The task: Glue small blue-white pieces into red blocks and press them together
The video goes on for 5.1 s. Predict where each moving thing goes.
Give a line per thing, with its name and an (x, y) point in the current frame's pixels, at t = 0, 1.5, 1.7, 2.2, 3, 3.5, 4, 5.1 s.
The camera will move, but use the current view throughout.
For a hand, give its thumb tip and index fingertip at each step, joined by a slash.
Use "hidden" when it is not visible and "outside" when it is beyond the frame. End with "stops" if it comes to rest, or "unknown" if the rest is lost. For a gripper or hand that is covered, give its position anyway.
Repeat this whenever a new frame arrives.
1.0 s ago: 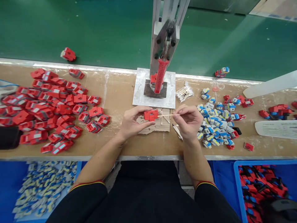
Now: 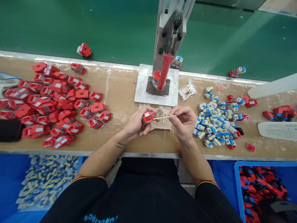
red toy block: (149, 117) (148, 118) (148, 118) (143, 115) (145, 119) (145, 120) (144, 118) (141, 120)
wooden glue swab: (161, 118) (157, 117) (161, 116) (162, 110) (151, 120) (150, 121) (154, 118) (162, 111)
left hand: (152, 104)/(154, 114) (147, 100)/(154, 116) (146, 100)/(153, 116) (143, 97)/(150, 112) (144, 101)/(149, 117) (143, 101)/(149, 117) (143, 105)/(145, 118) (142, 102)/(148, 118)
right hand: (169, 116)/(174, 117) (162, 118)/(165, 122) (169, 117)/(174, 120) (164, 110)/(164, 112) (158, 119)/(164, 122) (156, 120)/(162, 123) (158, 119)/(162, 122) (166, 111)/(166, 115)

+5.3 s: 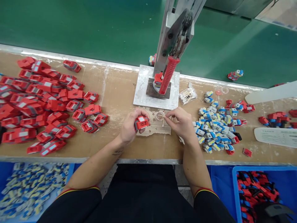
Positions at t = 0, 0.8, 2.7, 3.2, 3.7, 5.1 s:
red toy block: (142, 123) (141, 110) (153, 115) (154, 123) (158, 125) (146, 64)
wooden glue swab: (162, 115) (166, 120) stops
small blue-white piece: hidden (202, 104) hidden (157, 129) (156, 133) (150, 73)
left hand: (143, 106)/(147, 119) (134, 105)/(143, 104) (162, 138)/(154, 107) (154, 152)/(156, 121) (161, 152)/(156, 121) (148, 70)/(147, 65)
right hand: (163, 116)/(164, 120) (198, 107)/(202, 97) unknown

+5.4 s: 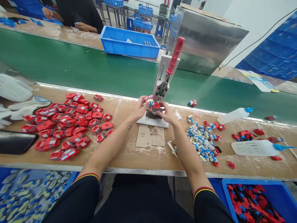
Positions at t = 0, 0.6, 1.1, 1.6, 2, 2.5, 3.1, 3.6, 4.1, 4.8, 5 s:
red toy block: (149, 98) (145, 100) (152, 104) (152, 105) (157, 107) stops
assembled red and blue-white toy: (156, 107) (178, 116) (179, 98) (175, 93) stops
red-handled press lever: (175, 56) (175, 56) (175, 56) (175, 56) (178, 73) (166, 104) (164, 107) (164, 107) (164, 105) stops
left hand: (150, 102)/(149, 99) (149, 106)/(145, 98) (153, 109)/(154, 101) (153, 110)/(155, 102) (156, 112)/(159, 105) (156, 112)/(159, 104) (156, 112)/(159, 105) (157, 111)/(159, 104) stops
right hand: (157, 112)/(158, 104) (177, 117)/(174, 112) (174, 97)/(176, 96) (185, 78)/(186, 70) (166, 79)/(171, 59) (164, 104)/(162, 93) (164, 105)/(160, 95) (166, 109)/(162, 103) (165, 106)/(159, 106) (162, 109)/(158, 107) (160, 109)/(156, 106)

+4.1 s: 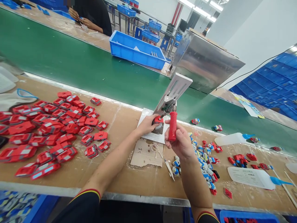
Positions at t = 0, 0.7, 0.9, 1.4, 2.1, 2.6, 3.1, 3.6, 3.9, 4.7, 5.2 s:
wooden glue swab: (159, 152) (159, 152) (159, 152) (159, 152) (159, 152) (159, 152) (159, 152) (159, 152) (159, 152) (161, 146) (160, 148)
red-handled press lever: (173, 126) (171, 127) (170, 127) (171, 127) (166, 127) (162, 121) stops
red toy block: (104, 146) (104, 146) (104, 146) (104, 146) (104, 146) (104, 146) (104, 146) (104, 146) (112, 149) (145, 136) (151, 149)
left hand: (158, 124)/(160, 117) (159, 124)/(161, 117) (159, 124)/(161, 117) (159, 124)/(161, 117) (158, 126)/(161, 118) (156, 126)/(160, 117) (142, 128)/(146, 116) (97, 155)/(101, 144) (109, 153)/(108, 148) (147, 143)/(144, 132) (153, 155)/(153, 145)
right hand: (176, 130)/(165, 124) (171, 131)/(164, 124) (169, 131)/(162, 124) (168, 132)/(162, 125) (156, 133)/(157, 135) (156, 126)/(156, 126) unknown

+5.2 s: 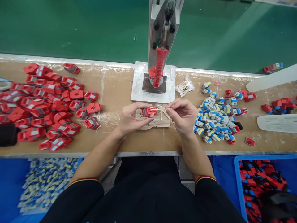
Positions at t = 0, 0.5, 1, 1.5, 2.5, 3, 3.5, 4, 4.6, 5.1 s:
wooden glue swab: (159, 109) (161, 108) (160, 108) (157, 111) (164, 107) (164, 113) stops
red toy block: (148, 112) (148, 113) (144, 108) (146, 110) (145, 110) (138, 99) (135, 101) (139, 104) (142, 108) (142, 112)
small blue-white piece: hidden hidden hidden hidden hidden hidden (207, 100) (189, 98) (156, 109) (150, 110)
left hand: (154, 119)/(151, 107) (153, 118)/(150, 108) (148, 112)/(146, 105) (151, 116)/(148, 108) (149, 113)/(149, 108) (140, 106)/(137, 94) (137, 104)/(135, 92) (144, 110)/(142, 97) (145, 117)/(144, 102) (148, 118)/(142, 112)
right hand: (166, 109)/(170, 110) (166, 107)/(168, 110) (161, 107)/(161, 110) (164, 110)/(168, 111) (167, 107)/(170, 110) (210, 88)/(207, 86) (207, 101)/(201, 99) (191, 104)/(189, 91) (154, 113)/(147, 103) (146, 114)/(147, 104)

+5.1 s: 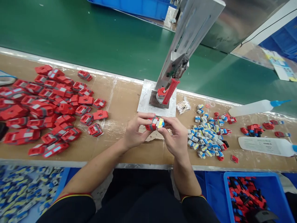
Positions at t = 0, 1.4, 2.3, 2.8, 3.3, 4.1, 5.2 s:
red toy block: (161, 92) (161, 92) (161, 92) (161, 92) (163, 108) (178, 113) (190, 85)
small blue-white piece: hidden hidden hidden hidden (167, 117) (182, 122) (194, 83)
red-handled press lever: (170, 91) (170, 91) (170, 91) outside outside stops
red toy block: (152, 124) (154, 129) (152, 104) (155, 97) (157, 120) (164, 110) (158, 90)
small blue-white piece: (160, 123) (153, 140) (159, 107) (156, 105) (149, 127) (159, 118) (156, 97)
left hand: (155, 130)/(153, 124) (153, 156)/(156, 123) (152, 117)/(156, 107) (157, 111)/(161, 101) (146, 135)/(158, 119) (158, 126)/(165, 107) (159, 97)/(157, 85)
right hand: (156, 126)/(157, 118) (152, 149)/(156, 121) (162, 112)/(158, 105) unknown

